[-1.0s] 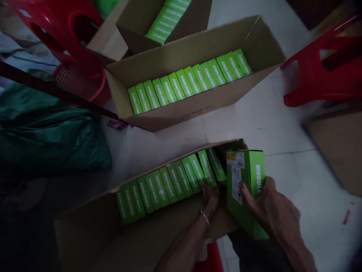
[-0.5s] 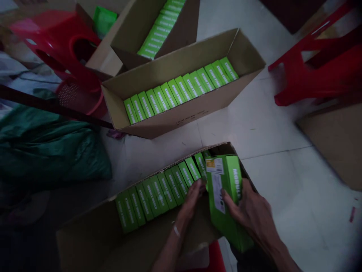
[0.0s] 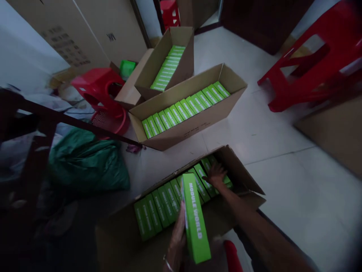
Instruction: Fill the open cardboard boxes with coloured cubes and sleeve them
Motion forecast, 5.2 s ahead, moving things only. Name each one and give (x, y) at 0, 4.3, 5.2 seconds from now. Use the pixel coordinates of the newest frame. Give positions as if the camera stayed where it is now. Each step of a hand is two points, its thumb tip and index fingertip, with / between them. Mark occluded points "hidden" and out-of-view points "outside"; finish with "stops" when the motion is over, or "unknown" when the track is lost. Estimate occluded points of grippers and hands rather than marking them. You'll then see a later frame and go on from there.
closed green product box: (195, 218) (223, 168) (221, 165)
left hand: (188, 215)/(186, 205) (217, 190)/(220, 182) (217, 188)/(219, 175)
right hand: (204, 176)/(215, 162) (224, 174)/(227, 164) (223, 172)/(226, 169)

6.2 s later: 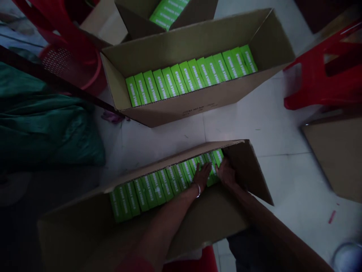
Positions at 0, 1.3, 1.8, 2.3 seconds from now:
closed green product box: (219, 159) (219, 159) (218, 173) (218, 173)
left hand: (203, 178)/(213, 168) (202, 173)/(205, 160) (176, 243)/(175, 212) unknown
right hand: (216, 164)/(222, 159) (210, 169)/(210, 160) unknown

